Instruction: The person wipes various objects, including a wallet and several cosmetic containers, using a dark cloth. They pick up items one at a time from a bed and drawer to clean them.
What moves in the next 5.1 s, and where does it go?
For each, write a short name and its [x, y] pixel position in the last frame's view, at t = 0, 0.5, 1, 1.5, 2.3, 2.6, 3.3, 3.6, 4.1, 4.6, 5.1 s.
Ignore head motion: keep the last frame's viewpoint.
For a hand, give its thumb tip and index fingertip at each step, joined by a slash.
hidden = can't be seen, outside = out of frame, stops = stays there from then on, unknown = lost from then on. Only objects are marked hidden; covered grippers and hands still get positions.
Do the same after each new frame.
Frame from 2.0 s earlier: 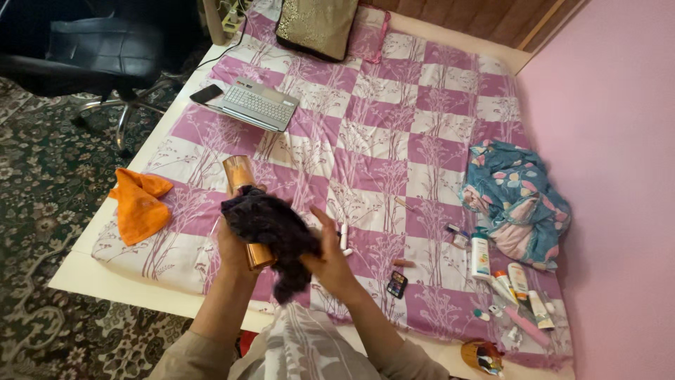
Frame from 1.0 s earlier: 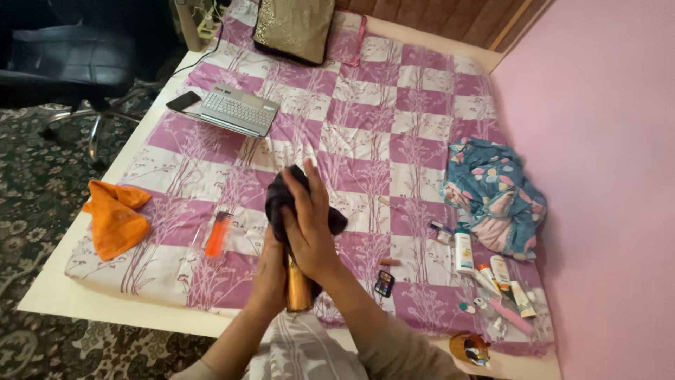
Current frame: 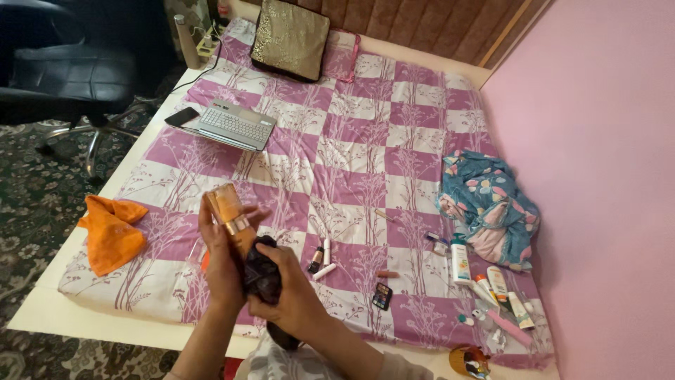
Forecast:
dark cloth: [265, 280] [287, 321] [303, 319] [297, 313] [309, 282] [308, 283] [306, 296] [325, 313] [304, 271] [264, 252] [273, 284]
tall orange spray bottle: [241, 230] [248, 258] [251, 262] [245, 257] [243, 279] [243, 278] [270, 322] [278, 341] [283, 349] [272, 309] [271, 255]
left hand: [219, 226]/[209, 193] [238, 227]/[249, 227] [246, 229]/[247, 232] [236, 238]/[232, 231] [293, 269]/[279, 244] [292, 264]/[278, 244] [304, 295]/[303, 281] [298, 316]/[307, 305] [288, 253]/[306, 257] [243, 240]/[273, 235] [248, 227]/[275, 220]
right hand: [251, 301]/[262, 246] [267, 303]/[276, 281] [277, 310]/[279, 284] [299, 260]/[272, 285] [310, 284]/[304, 251] [307, 279]/[306, 259] [289, 274]/[299, 255] [307, 299]/[302, 288] [324, 222]/[313, 225] [261, 269]/[259, 233] [273, 300]/[274, 262]

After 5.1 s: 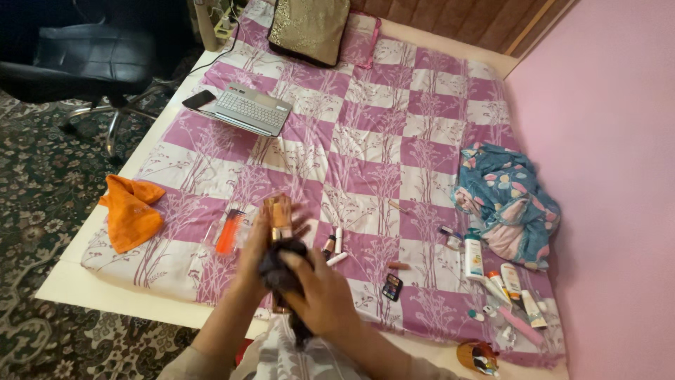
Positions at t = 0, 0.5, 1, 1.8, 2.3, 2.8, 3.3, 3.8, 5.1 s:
dark cloth: [283, 272] [278, 287] [275, 269] [278, 241] [294, 264] [304, 291] [315, 304] [271, 257] [262, 310]
tall orange spray bottle: [281, 243] [270, 234] [268, 224] [273, 214] [269, 222] [278, 230] [268, 241] [262, 240] [218, 249]
left hand: [259, 214]/[286, 208] [245, 199]/[281, 187] [241, 190]/[266, 178] [248, 195]/[269, 181] [232, 191]/[248, 169] [244, 207]/[239, 182] [241, 227]/[228, 207] [241, 231]/[248, 218] [207, 261]/[193, 241]
right hand: [282, 288]/[284, 251] [276, 299]/[277, 260] [275, 282]/[275, 245] [278, 265]/[265, 226] [280, 278]/[290, 239] [315, 248]/[301, 237] [306, 258]/[288, 267] [261, 276]/[263, 236] [263, 295]/[267, 289]

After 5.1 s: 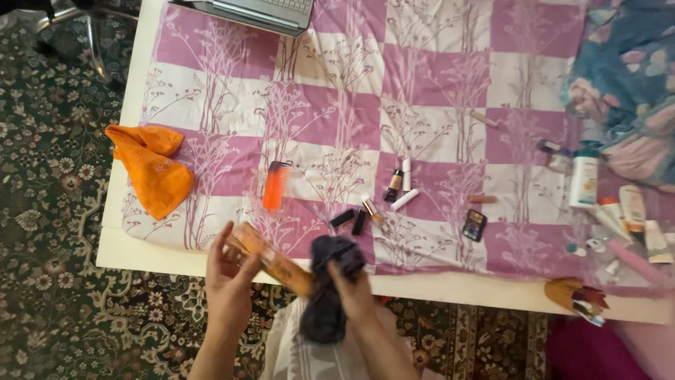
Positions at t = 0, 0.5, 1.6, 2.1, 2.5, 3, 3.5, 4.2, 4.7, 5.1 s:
dark cloth: [330, 285] [383, 298] [380, 300] [379, 296] [389, 288] [425, 300] [427, 283] [382, 254] [373, 309] [385, 328]
tall orange spray bottle: [272, 261] [248, 194] [262, 202] [263, 203] [269, 195] stops
small perfume bottle with silver cap: [373, 212] [373, 212] [373, 212] [373, 212] [373, 212] [373, 212] [373, 212] [385, 214] [386, 226] [337, 316]
left hand: [258, 254]/[232, 223] [261, 202]/[245, 192] [267, 208]/[251, 203] [265, 218]/[250, 203] [276, 222]/[254, 204] [345, 222]/[333, 203] [358, 231]/[347, 216] [324, 243]/[322, 237] [374, 224]/[362, 178] [320, 287]/[325, 231]
right hand: [329, 269]/[331, 256] [395, 277]/[395, 275] [387, 283]/[388, 280] [386, 279]/[381, 280] [396, 275]/[398, 272] [436, 293]/[450, 277] [439, 265]/[437, 263] [378, 230]/[378, 228] [381, 273]/[368, 262] [390, 341]/[398, 298]

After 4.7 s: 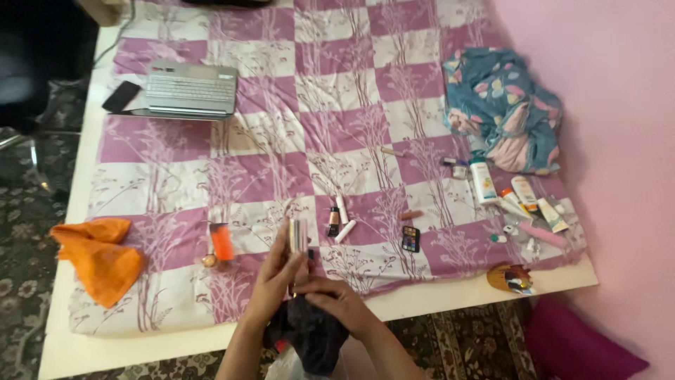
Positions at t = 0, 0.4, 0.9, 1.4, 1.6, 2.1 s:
dark cloth: [311, 332] [294, 321] outside outside outside outside
small perfume bottle with silver cap: [297, 251] [255, 328] outside outside outside outside
left hand: [299, 257]/[284, 224] [244, 306]/[248, 264] outside/[234, 367] outside outside outside
right hand: [312, 298]/[301, 292] [299, 330]/[299, 293] outside outside outside outside

